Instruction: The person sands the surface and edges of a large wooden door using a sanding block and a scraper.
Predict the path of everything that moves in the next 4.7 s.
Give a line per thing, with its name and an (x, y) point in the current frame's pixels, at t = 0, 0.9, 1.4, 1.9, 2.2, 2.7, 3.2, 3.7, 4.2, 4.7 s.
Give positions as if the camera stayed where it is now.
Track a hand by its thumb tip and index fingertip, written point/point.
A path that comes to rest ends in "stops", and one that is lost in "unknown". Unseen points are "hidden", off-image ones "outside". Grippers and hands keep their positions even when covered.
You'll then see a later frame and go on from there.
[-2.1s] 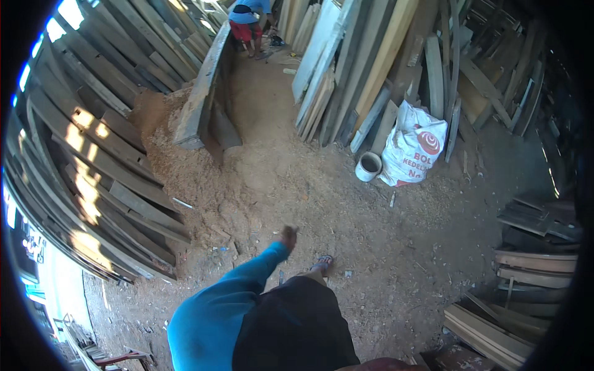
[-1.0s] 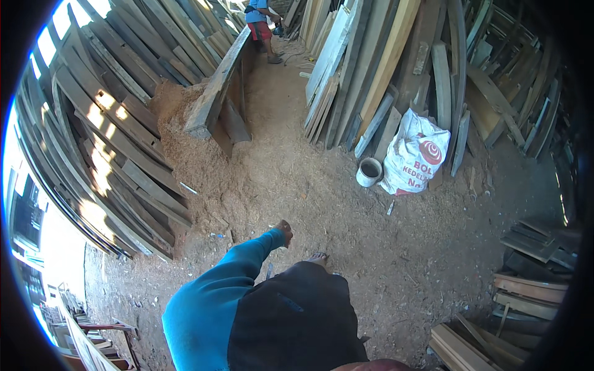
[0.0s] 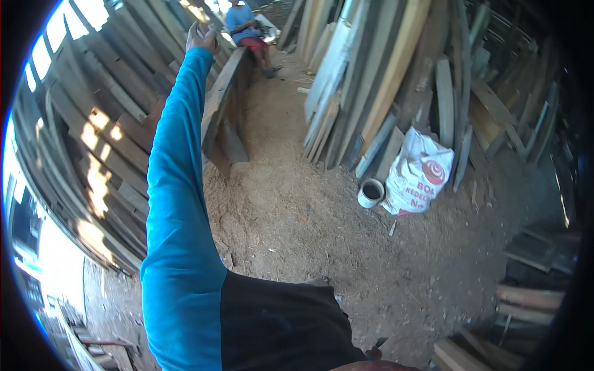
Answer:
metal scraper with wooden handle: (379, 344) (259, 360) outside outside outside outside hidden hidden hidden hidden
left hand: (211, 39)/(203, 31) (361, 288)/(363, 287) (365, 355)/(365, 351) outside outside outside outside outside unknown
right hand: (364, 342)/(369, 343) (258, 357)/(256, 353) outside outside outside outside unknown

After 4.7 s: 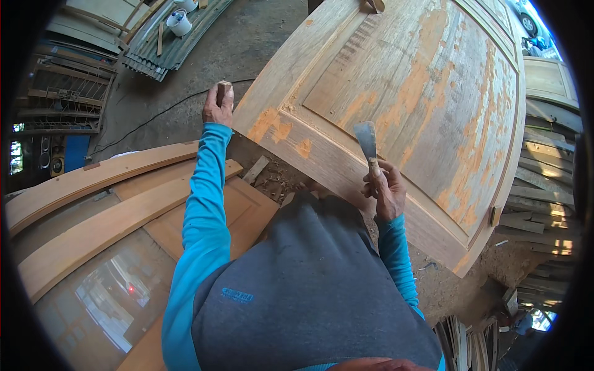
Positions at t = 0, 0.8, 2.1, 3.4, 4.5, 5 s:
metal scraper with wooden handle: (370, 154) (358, 122) (336, 104) (392, 119) stops
small wooden sanding block: (222, 94) (276, 48) (283, 50) (275, 36) (319, 76) (342, 45)
curled piece of brown sandpaper: (373, 6) (373, 6) (373, 6) (373, 6) outside outside
left hand: (230, 90)/(226, 85) (281, 50)/(278, 38) (287, 55)/(289, 38) (268, 35)/(286, 33) outside outside
right hand: (377, 167)/(371, 166) (361, 134)/(359, 130) (334, 123)/(338, 118) (265, 36)/(284, 39) (314, 74)/(328, 76) (339, 41)/(349, 44)

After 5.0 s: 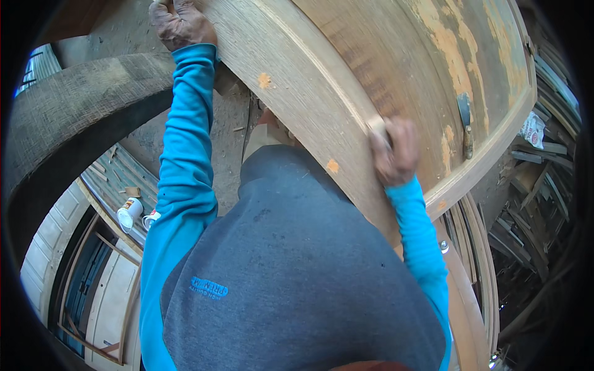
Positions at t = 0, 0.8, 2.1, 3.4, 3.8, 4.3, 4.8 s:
small wooden sanding block: (380, 131) (281, 14) hidden outside outside outside (301, 32)
curled piece of brown sandpaper: (169, 5) outside outside outside outside outside outside
left hand: outside (172, 7)/(169, 5) (173, 10)/(185, 5) (179, 10)/(186, 9) (170, 10)/(182, 14) (169, 3)/(178, 10) outside/(173, 4)
right hand: (363, 124)/(376, 115) (269, 15)/(289, 8) unknown

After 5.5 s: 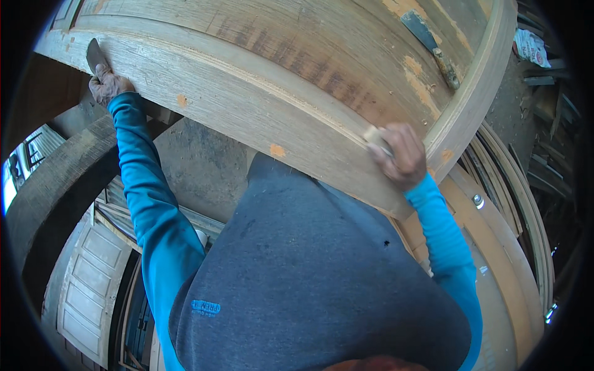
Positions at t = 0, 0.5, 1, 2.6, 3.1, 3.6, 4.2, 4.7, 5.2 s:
small wooden sanding block: (377, 140) (388, 149) (327, 107) (106, 20) (149, 26) (229, 51) (346, 116) (328, 103) (209, 43)
left hand: (100, 64)/(104, 74) (100, 61)/(105, 72) (100, 61)/(104, 70) (109, 68)/(119, 65) (109, 69)/(119, 67) (107, 73)/(114, 67) (100, 68)/(106, 68) (103, 71)/(110, 70) (107, 68)/(112, 66)
right hand: (362, 142)/(376, 131) (378, 153)/(392, 141) (327, 123)/(342, 112) (106, 20)/(114, 8) (81, 18)/(85, 11) (224, 58)/(230, 42) (344, 121)/(347, 105) (325, 108)/(328, 89) (201, 50)/(210, 39)

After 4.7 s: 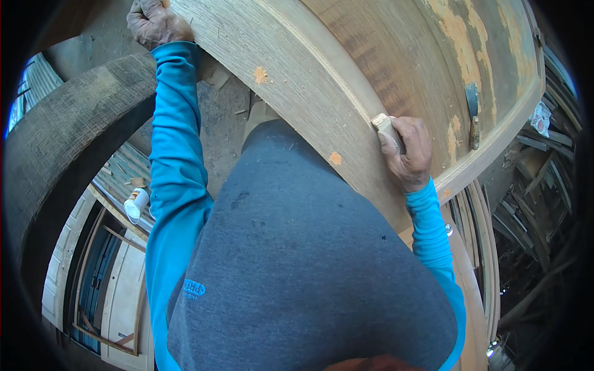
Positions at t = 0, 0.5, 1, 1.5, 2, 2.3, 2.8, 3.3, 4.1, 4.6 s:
small wooden sanding block: (387, 131) (308, 26) outside hidden hidden hidden hidden outside (350, 70) (287, 11)
left hand: (141, 1)/(147, 3) outside (154, 6)/(150, 2) (147, 15)/(148, 7) (152, 10)/(164, 8) (150, 11)/(162, 7) (148, 10)/(162, 7) (147, 9)/(148, 3) (134, 1)/(145, 0) (144, 10)/(151, 6)
right hand: (382, 133)/(393, 120) (294, 29)/(312, 23) outside outside unknown

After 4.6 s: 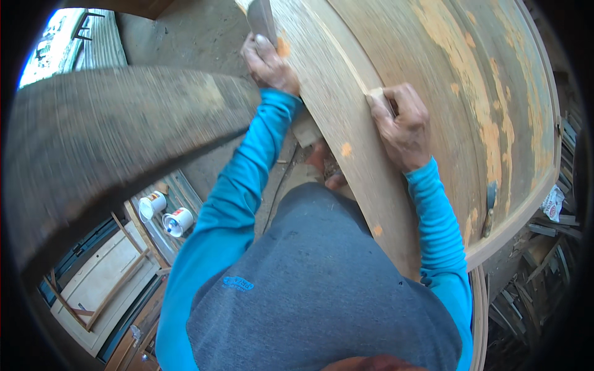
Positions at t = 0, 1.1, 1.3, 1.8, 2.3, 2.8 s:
small wooden sanding block: (381, 102) hidden hidden (425, 221) (428, 260) (411, 173)
curled piece of brown sandpaper: (262, 19) (278, 24) (251, 18) outside outside outside
left hand: (259, 39)/(262, 37) (274, 41)/(275, 38) (254, 39)/(259, 35) (258, 14)/(260, 19) (256, 14)/(250, 13) (247, 13)/(230, 14)
right hand: (375, 99)/(387, 99) outside (329, 36)/(345, 32) (422, 226)/(431, 222) (424, 259)/(433, 257) (408, 179)/(416, 179)

